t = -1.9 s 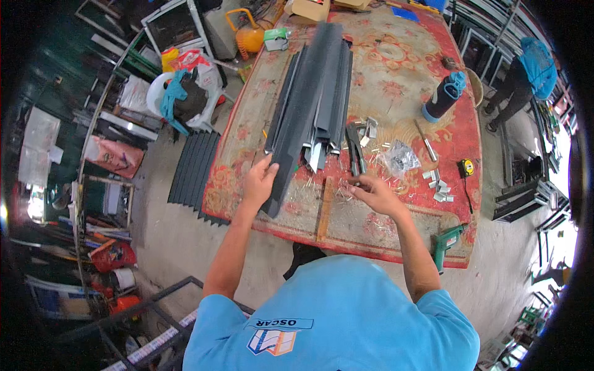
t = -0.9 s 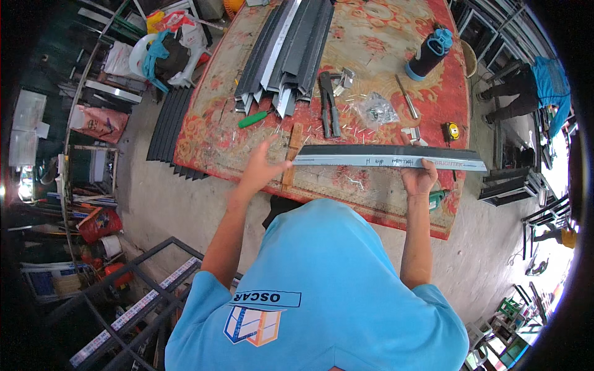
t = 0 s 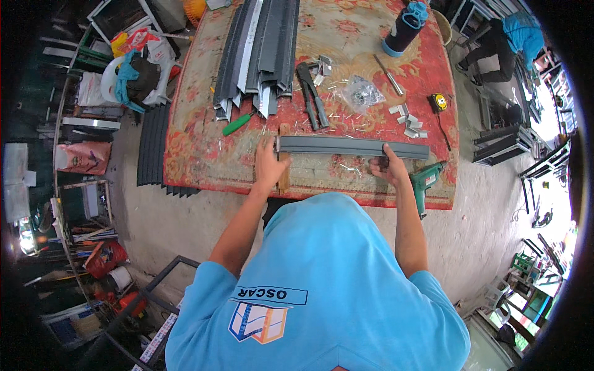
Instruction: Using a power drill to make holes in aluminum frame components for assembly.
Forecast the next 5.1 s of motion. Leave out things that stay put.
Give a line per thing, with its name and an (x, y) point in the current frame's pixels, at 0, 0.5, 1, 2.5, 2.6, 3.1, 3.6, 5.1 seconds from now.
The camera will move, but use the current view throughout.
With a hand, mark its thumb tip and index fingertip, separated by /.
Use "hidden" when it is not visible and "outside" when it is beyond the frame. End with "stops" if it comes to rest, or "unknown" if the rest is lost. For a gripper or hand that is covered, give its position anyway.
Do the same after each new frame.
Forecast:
dark gray aluminum profile with white film: (355, 147) (343, 157) (346, 159) (329, 171) stops
green corded power drill: (424, 180) (424, 180) (435, 174) (436, 161) (436, 161) (433, 141) (428, 139) (432, 164)
left hand: (290, 160)/(276, 135) (269, 174)/(257, 155) (357, 171)/(361, 148) (347, 183)/(344, 163) stops
right hand: (386, 145)/(377, 151) (369, 157)/(363, 173) (405, 180)/(438, 174) (434, 194)/(440, 185) (434, 194)/(440, 184) (433, 175)/(437, 167) (435, 172)/(436, 161) (431, 195)/(439, 182)

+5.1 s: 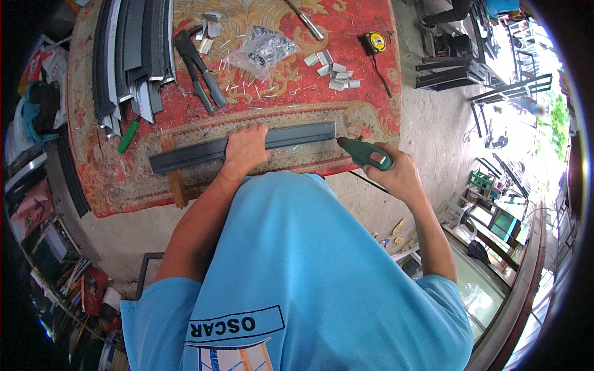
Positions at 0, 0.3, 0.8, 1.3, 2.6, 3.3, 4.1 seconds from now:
dark gray aluminum profile with white film: (243, 146) (244, 145) (244, 145) (243, 143) (169, 99) (249, 157) (248, 159)
green corded power drill: (366, 153) (366, 153) (365, 152) (361, 152) (395, 172) (401, 171) (373, 170)
left hand: (269, 152)/(260, 133) (268, 152)/(260, 132) (268, 152)/(260, 133) (271, 151)/(260, 133) (199, 108)/(185, 91) (239, 149)/(247, 146) (264, 167)/(260, 150)
right hand: (369, 170)/(378, 147) (369, 169)/(376, 148) (368, 169)/(375, 146) (365, 172)/(371, 144) (398, 178)/(403, 164) (403, 181)/(409, 166) (375, 178)/(384, 165)

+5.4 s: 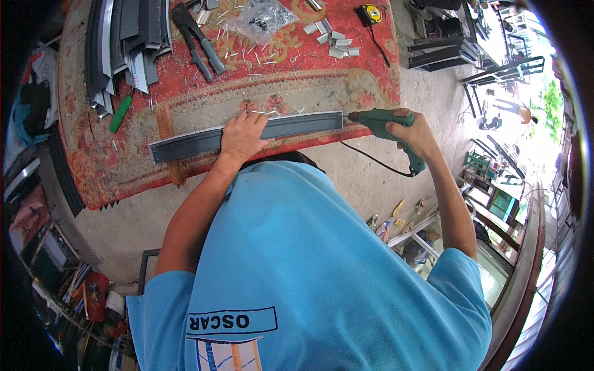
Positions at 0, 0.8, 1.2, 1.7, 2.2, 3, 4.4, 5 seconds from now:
dark gray aluminum profile with white film: (247, 133) (246, 130) (247, 129) (248, 130) (246, 134) (249, 127) (84, 131) (84, 131)
green corded power drill: (382, 122) (381, 138) (376, 141) (375, 138) (368, 142) (378, 141) (351, 150) (337, 149)
dark gray aluminum profile with white film: (107, 20) (107, 20) (107, 20) (107, 20) (107, 20) (107, 20) (107, 20) outside
left hand: (270, 140)/(262, 122) (269, 137)/(262, 118) (268, 137)/(261, 119) (267, 138)/(260, 121) (268, 141)/(263, 121) (273, 137)/(266, 120) (99, 69)/(87, 72) (129, 42)/(109, 49)
right hand: (388, 126)/(391, 120) (382, 149)/(389, 137) (377, 153)/(385, 141) (377, 149)/(383, 135) (369, 156)/(376, 136) (376, 141)/(380, 136) (350, 163)/(357, 146) (337, 161)/(346, 144)

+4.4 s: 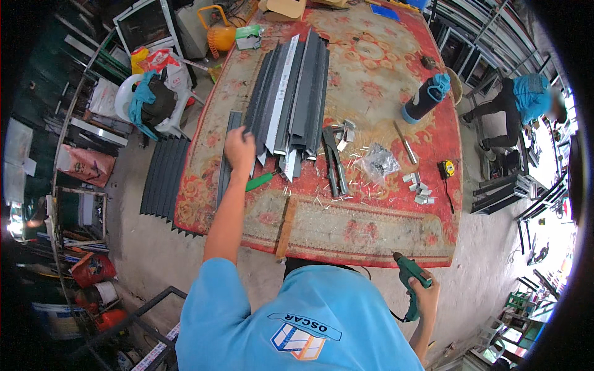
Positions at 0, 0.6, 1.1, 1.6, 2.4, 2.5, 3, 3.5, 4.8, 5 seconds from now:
green corded power drill: (412, 273) (403, 270) (400, 269) (408, 272) (412, 282) (412, 283) (416, 276) (320, 237) (309, 238) (309, 238)
dark gray aluminum profile with white film: (282, 89) (286, 82) (274, 87) (276, 88) (360, 228) (360, 229) (355, 230) (350, 226) (362, 230) (360, 230)
left hand: (253, 135)/(240, 129) (284, 132)/(263, 124) (271, 125)/(262, 129) (264, 128)/(264, 130) (334, 231)/(332, 218) (333, 230)/(332, 219) (343, 230)/(344, 215) (351, 229)/(350, 223) (357, 229)/(357, 226) (359, 230)/(358, 227)
right hand: (410, 280)/(417, 271) (402, 277)/(410, 268) (399, 277)/(407, 269) (407, 279)/(415, 269) (413, 290)/(419, 280) (413, 290)/(420, 280) (414, 290)/(422, 270) (321, 253)/(331, 224) (308, 255)/(319, 226) (308, 255)/(319, 226)

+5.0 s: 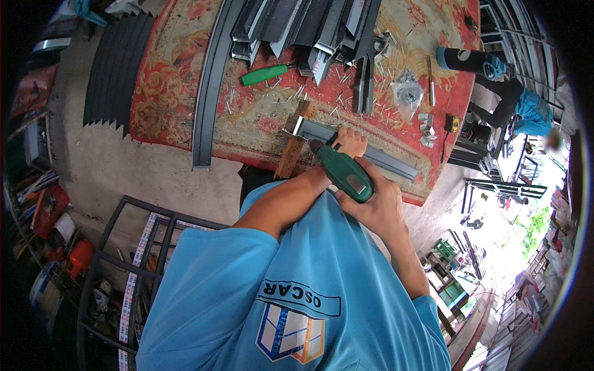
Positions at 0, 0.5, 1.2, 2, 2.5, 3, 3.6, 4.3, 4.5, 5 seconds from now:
green corded power drill: (343, 172) (343, 172) (331, 169) (334, 155) (349, 151) (344, 150) (338, 155) (336, 147) (356, 131) (380, 156)
left hand: (355, 146)/(354, 142) (359, 147)/(358, 142) (360, 147)/(358, 144) (377, 156)/(379, 158) (350, 131)/(359, 139) (345, 129)/(368, 144) (353, 142)/(365, 146) (361, 140)/(372, 137) (365, 134)/(375, 129) (370, 148)/(373, 139)
right hand: (342, 195)/(357, 159) (341, 195)/(357, 159) (332, 194)/(342, 153) (334, 179)/(347, 143) (349, 173)/(364, 135) (345, 172)/(355, 133) (336, 177)/(351, 139) (334, 168)/(344, 127) (352, 149)/(363, 123) (380, 180)/(393, 146)

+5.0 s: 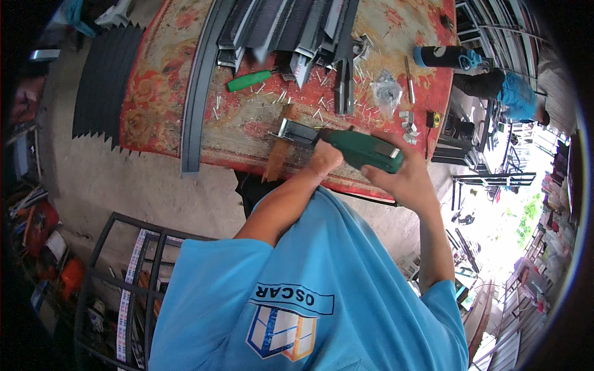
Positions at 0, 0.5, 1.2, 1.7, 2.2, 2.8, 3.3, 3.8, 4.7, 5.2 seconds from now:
green corded power drill: (363, 149) (425, 184) (422, 187) (422, 186) (421, 184) (422, 180) (423, 176) (424, 185) (418, 193) (419, 192)
left hand: (353, 148)/(355, 139) (329, 156)/(328, 136) (322, 154)/(322, 132) unknown
right hand: (365, 171)/(375, 139) (424, 195)/(429, 183) (423, 197)/(427, 186) (422, 196)/(426, 185) (421, 194)/(425, 182) (423, 191)/(426, 179) (424, 185)/(425, 176) (423, 194)/(428, 184) (418, 204)/(423, 192) (418, 202)/(422, 191)

